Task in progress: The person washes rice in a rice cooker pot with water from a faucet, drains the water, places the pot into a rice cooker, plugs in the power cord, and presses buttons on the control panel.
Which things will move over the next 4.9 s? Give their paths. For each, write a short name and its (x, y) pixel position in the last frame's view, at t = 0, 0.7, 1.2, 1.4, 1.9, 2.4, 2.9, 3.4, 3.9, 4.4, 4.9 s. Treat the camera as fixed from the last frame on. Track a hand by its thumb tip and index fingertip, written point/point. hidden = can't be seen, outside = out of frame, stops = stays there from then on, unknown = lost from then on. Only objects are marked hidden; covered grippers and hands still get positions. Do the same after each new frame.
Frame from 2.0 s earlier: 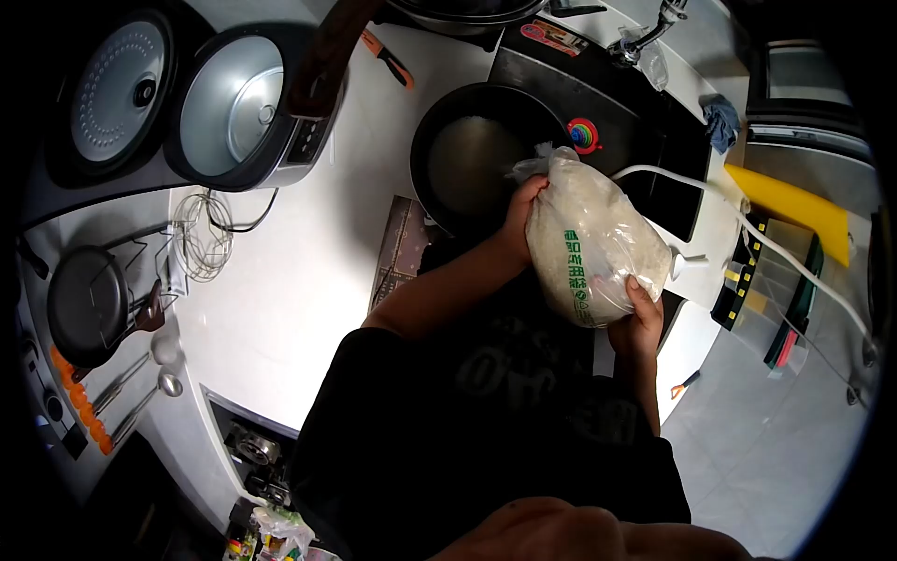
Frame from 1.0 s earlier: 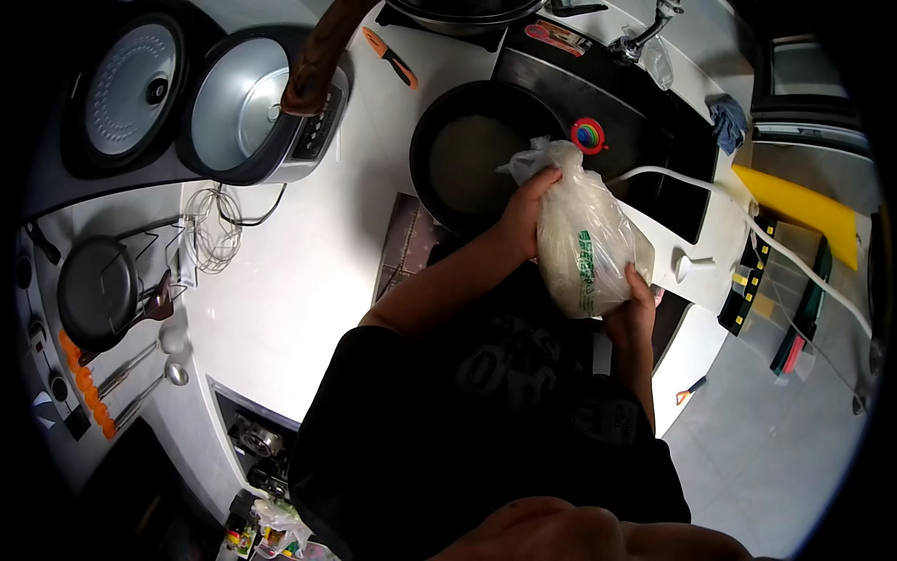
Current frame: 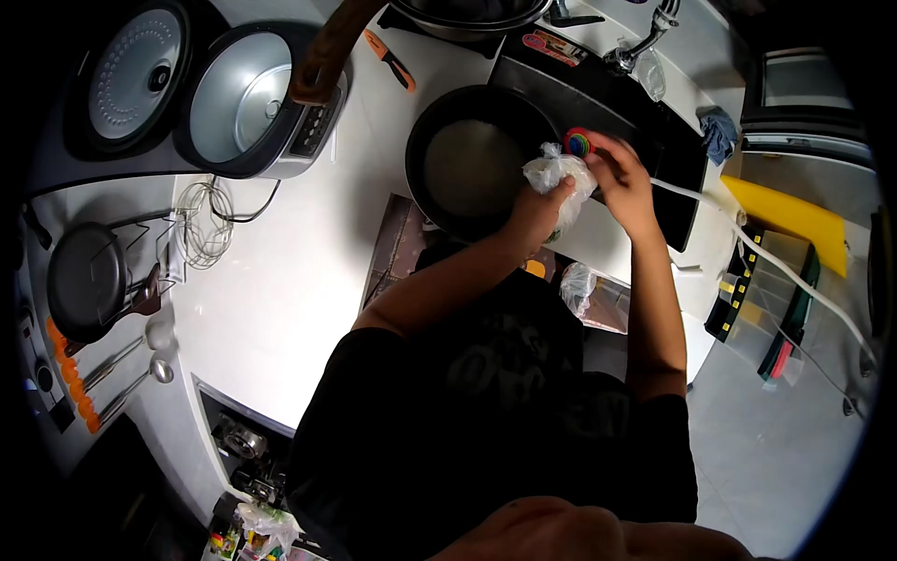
clear plastic bag of rice: (563, 189) (577, 223) (561, 217) (555, 215) (553, 211) (547, 204) (552, 203) (583, 252) (660, 318) (712, 361) (699, 337)
left hand: (571, 178)/(571, 174) (567, 188)/(583, 191) (527, 166)/(555, 176) (527, 167)/(549, 175) (518, 160)/(552, 174) (529, 166)/(542, 173) (553, 203)/(548, 169) (578, 250)/(590, 223) (668, 334)/(711, 298) (429, 160)/(389, 137) (457, 202)/(460, 195)
right hand: (589, 158)/(590, 135) (552, 160)/(561, 163) (527, 143)/(542, 148) (528, 144)/(538, 148) (540, 141)/(543, 134) (544, 149)/(542, 144) (570, 174)/(568, 171) (622, 235)/(616, 229) (723, 339)/(720, 330) (765, 411)/(765, 403) (727, 349)/(735, 359)

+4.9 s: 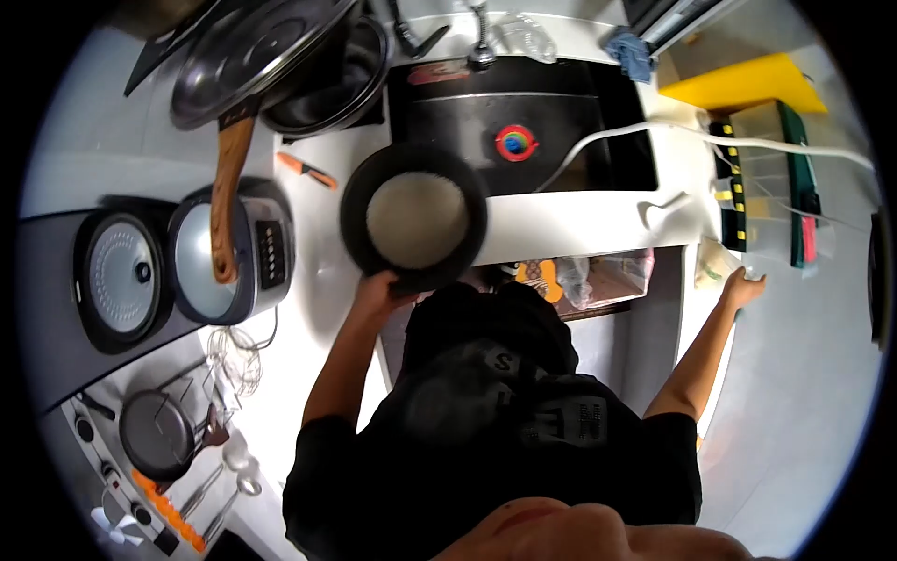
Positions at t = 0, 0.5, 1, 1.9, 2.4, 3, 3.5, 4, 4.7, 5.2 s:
dark rice cooker inner pot: (413, 217) (476, 160) (493, 135) (483, 112) (492, 122) (489, 113) (484, 134) (478, 122) (465, 121) (469, 119)
left hand: (397, 272)/(403, 262) (432, 199)/(433, 188) (432, 114)/(412, 96) (445, 39)/(448, 37) (447, 39)/(447, 38) (449, 40)/(448, 38) (448, 40)/(448, 38) (449, 39)/(446, 38) (449, 39)/(447, 38) (442, 30)/(435, 26)
right hand: (747, 261)/(760, 266) (520, 191)/(521, 189) (530, 151)/(527, 152) (508, 137)/(501, 143) (523, 143)/(519, 149) (521, 132)/(518, 137) (527, 144)/(523, 150) (515, 137)/(512, 143) (504, 137)/(497, 140) (508, 133)/(501, 138)

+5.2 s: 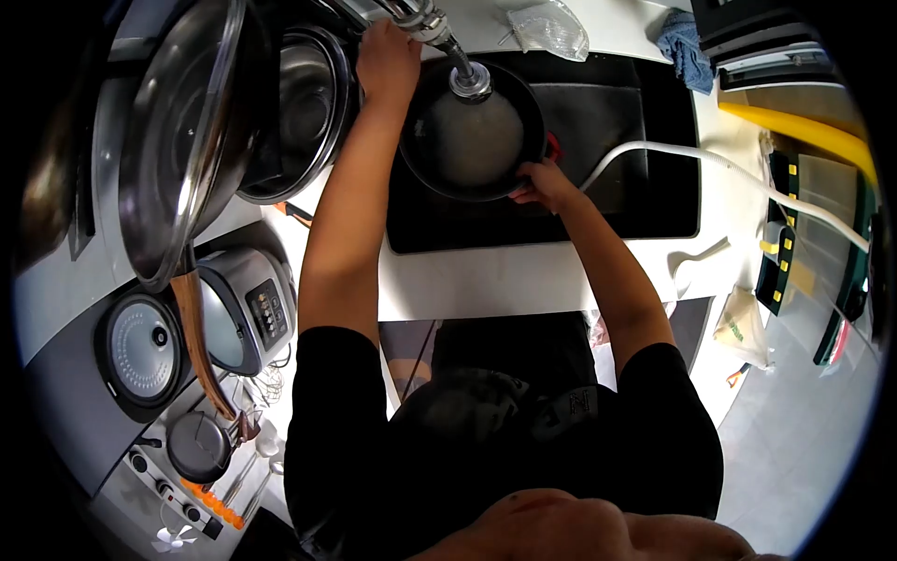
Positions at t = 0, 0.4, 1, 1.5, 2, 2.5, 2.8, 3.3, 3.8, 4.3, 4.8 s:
dark rice cooker inner pot: (474, 132) (555, 162) (563, 225) (550, 241) (540, 242) (530, 240) (539, 238) (558, 229) (553, 219) (575, 210) (592, 191)
left hand: (417, 37)/(406, 32) (502, 167)/(503, 155) (577, 268)/(576, 256) (542, 258)/(562, 253) (561, 250)/(571, 236) (540, 267)/(548, 257) (520, 241)/(531, 216) (527, 215)/(521, 208) (509, 217)/(508, 209) (503, 176)/(486, 180) (509, 187)/(515, 168)
right hand: (517, 168)/(509, 170) (597, 211)/(591, 206) (614, 284)/(611, 261) (600, 300)/(594, 278) (585, 303)/(579, 292) (575, 302)/(573, 291) (580, 303)/(577, 284) (603, 295)/(609, 270) (599, 286)/(602, 267) (626, 270)/(628, 247) (662, 231)/(675, 188)

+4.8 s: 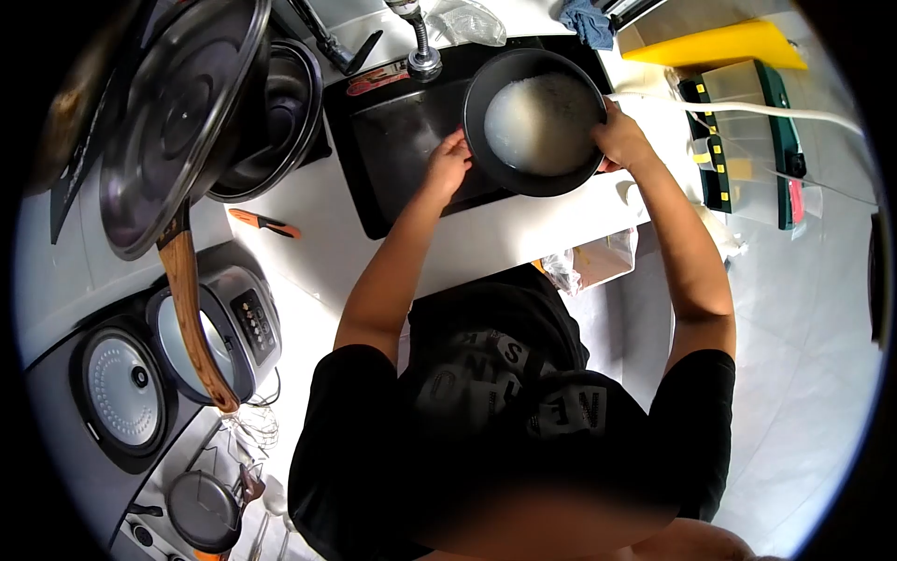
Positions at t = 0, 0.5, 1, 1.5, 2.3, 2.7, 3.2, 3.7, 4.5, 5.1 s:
dark rice cooker inner pot: (537, 122) (542, 110) (551, 108) (556, 109) (558, 108) (557, 110) (553, 111) (551, 110) (549, 111) (544, 104)
left hand: (466, 146)/(467, 132) (485, 146)/(487, 136) (492, 132)/(497, 129) (489, 126)/(501, 133) (491, 135)/(500, 142) (496, 133)/(503, 140) (498, 131)/(513, 138) (490, 132)/(501, 139) (490, 130)/(502, 140) (405, 115)/(405, 109)
right hand: (601, 131)/(600, 104) (602, 97)/(599, 70) (594, 90)/(589, 56) (599, 88)/(590, 57) (597, 79)/(587, 53) (585, 62)/(593, 57) (584, 73)/(577, 54) (576, 66)/(572, 53) (566, 52)/(582, 64) (566, 66)/(557, 40)

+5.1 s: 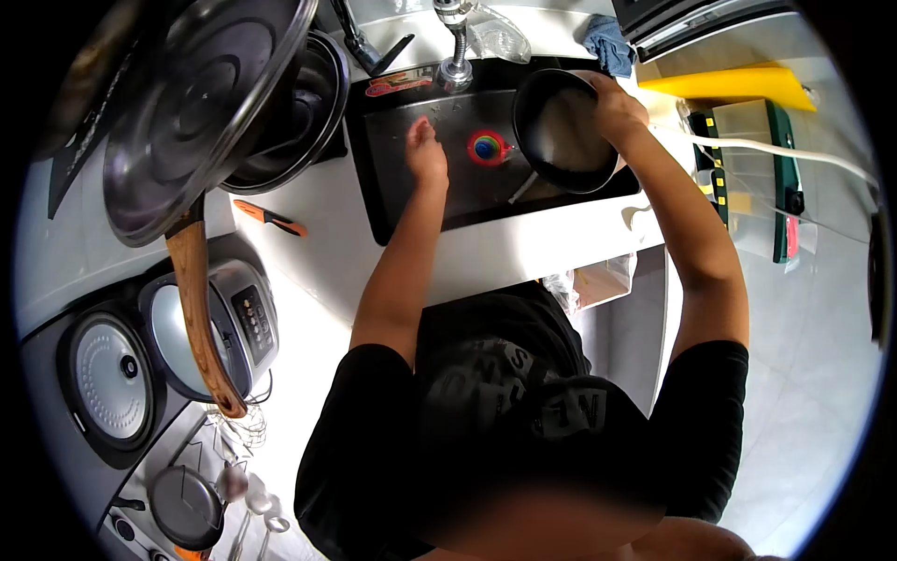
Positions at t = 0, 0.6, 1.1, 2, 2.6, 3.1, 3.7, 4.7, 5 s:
dark rice cooker inner pot: (568, 129) (498, 135) (479, 124) (491, 129) (481, 128) (486, 119) (492, 119) (513, 129) (550, 144)
black faucet lever handle: (394, 53) (396, 54) (397, 61) (405, 64) (408, 65) (408, 64) (403, 59) stops
left hand: (428, 124)/(428, 117) (417, 45)/(412, 36) (416, 50)/(413, 51) (414, 50)/(413, 49) (417, 51)/(413, 49) (417, 51)/(413, 50) (419, 51)/(414, 49) (427, 107)/(417, 101) (479, 157)/(471, 135)
right hand: (594, 95)/(588, 68) (552, 151)/(548, 135) (528, 149)/(528, 132) (537, 154)/(537, 140) (527, 155)/(526, 140) (529, 152)/(534, 132) (537, 150)/(541, 131) (563, 157)/(568, 131) (609, 164)/(615, 126)

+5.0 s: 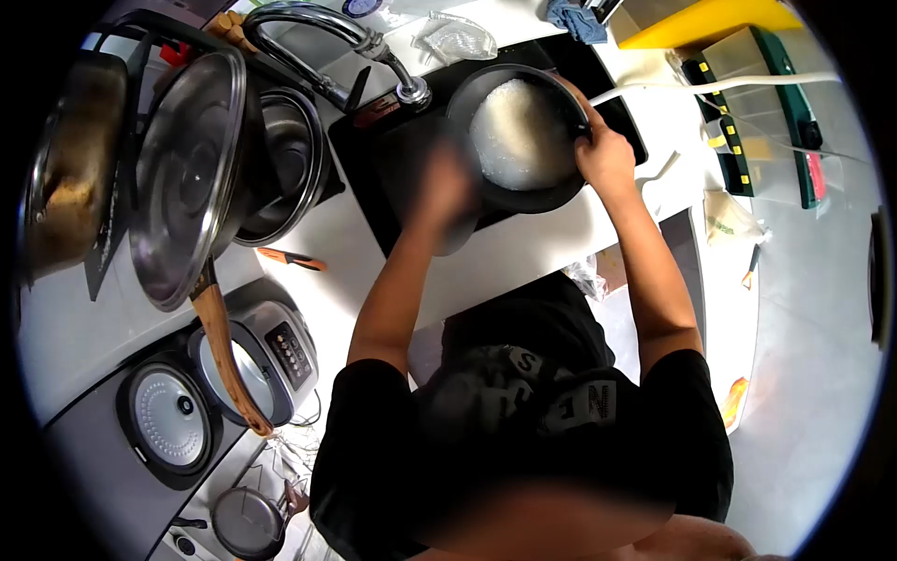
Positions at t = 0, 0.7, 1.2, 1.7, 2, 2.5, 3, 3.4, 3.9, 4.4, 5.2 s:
dark rice cooker inner pot: (520, 137) (535, 187) (517, 213) (514, 196) (516, 190) (513, 191) (520, 175) (533, 141) (537, 132) (543, 122) (548, 114)
left hand: (463, 165)/(452, 145) (500, 195)/(504, 167) (518, 246)/(526, 233) (533, 233)/(540, 222) (511, 196)/(523, 178) (517, 219)/(525, 201) (500, 158)/(501, 154) (458, 161)/(445, 146) (482, 172)/(470, 156) (489, 172)/(484, 155) (500, 170)/(498, 156)
right hand: (586, 141)/(584, 100) (613, 193)/(605, 155) (590, 214)/(586, 179) (590, 205)/(582, 170) (591, 203)/(582, 168) (589, 198)/(583, 163) (594, 177)/(586, 146) (602, 134)/(593, 97) (602, 114)/(585, 79) (598, 99)/(579, 65) (591, 84)/(568, 54)

